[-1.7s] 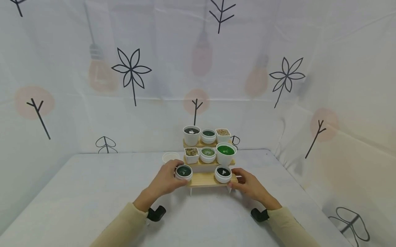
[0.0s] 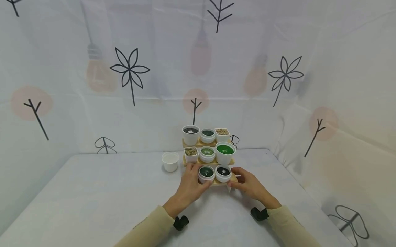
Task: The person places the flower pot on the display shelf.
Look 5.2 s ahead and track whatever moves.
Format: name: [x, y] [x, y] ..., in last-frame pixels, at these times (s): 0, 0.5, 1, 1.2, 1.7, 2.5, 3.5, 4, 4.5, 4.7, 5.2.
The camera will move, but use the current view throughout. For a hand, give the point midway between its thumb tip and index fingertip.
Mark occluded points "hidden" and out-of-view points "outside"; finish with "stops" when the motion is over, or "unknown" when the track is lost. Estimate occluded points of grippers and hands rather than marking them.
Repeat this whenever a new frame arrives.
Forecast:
plain white round flower pot: [170, 161] [170, 161] [170, 161] [170, 161] [170, 161] [170, 161] [170, 161] [170, 161] [168, 164] [169, 166] [176, 170]
left hand: [213, 175] [213, 174] [209, 174] [203, 175] [183, 172] [175, 166] [175, 160] [174, 160] [173, 164] [175, 167] [182, 169]

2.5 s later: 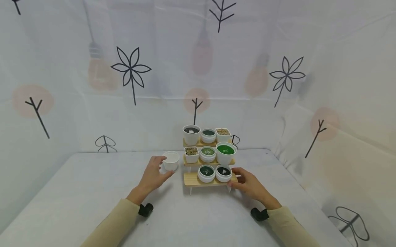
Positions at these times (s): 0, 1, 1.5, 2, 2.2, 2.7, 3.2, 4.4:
plain white round flower pot: [171, 161] [171, 161] [171, 161] [169, 164] [170, 165] [177, 169] [185, 171] [190, 172]
left hand: [175, 165] [175, 160] [175, 159] [174, 164] [175, 166] [183, 169] [190, 171] [196, 171]

